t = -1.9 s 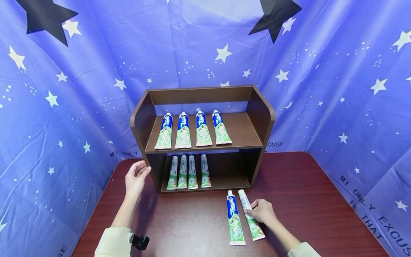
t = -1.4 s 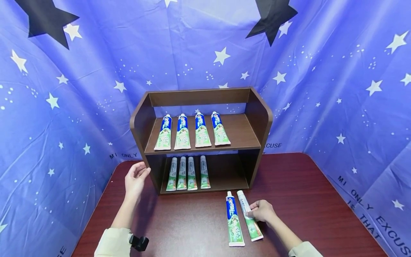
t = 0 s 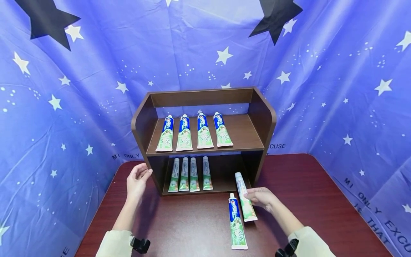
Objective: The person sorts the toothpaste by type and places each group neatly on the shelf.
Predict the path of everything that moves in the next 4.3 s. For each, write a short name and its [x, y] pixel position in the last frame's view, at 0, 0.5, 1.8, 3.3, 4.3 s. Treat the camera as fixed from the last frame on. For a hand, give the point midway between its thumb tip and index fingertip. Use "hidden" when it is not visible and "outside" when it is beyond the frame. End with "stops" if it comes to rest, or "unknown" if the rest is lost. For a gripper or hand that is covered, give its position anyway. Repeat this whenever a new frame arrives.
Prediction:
slim white and green toothpaste tube: [245, 198] [235, 184] [217, 173] stops
right hand: [247, 197] [237, 183] [222, 171] [229, 178] [240, 198]

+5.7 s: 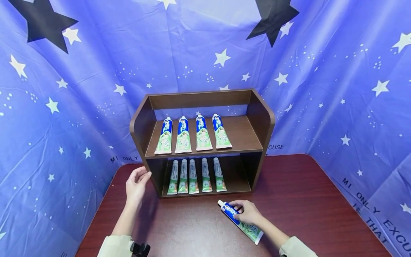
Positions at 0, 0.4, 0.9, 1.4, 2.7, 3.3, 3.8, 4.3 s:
blue and green toothpaste tube: [241, 222] [241, 222] [240, 224] [240, 225] [239, 227] [238, 224] [236, 216] [233, 208]
right hand: [236, 214] [240, 218] [239, 221] [239, 222] [239, 224] [237, 222] [234, 213] [232, 204]

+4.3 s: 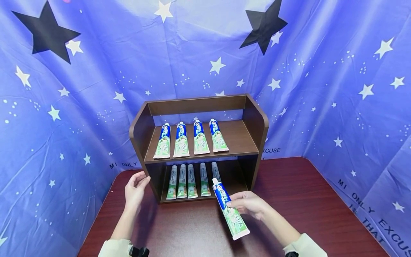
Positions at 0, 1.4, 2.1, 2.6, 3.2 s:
blue and green toothpaste tube: [231, 210] [233, 159] [234, 134] stops
right hand: [229, 206] [234, 153] [238, 128] stops

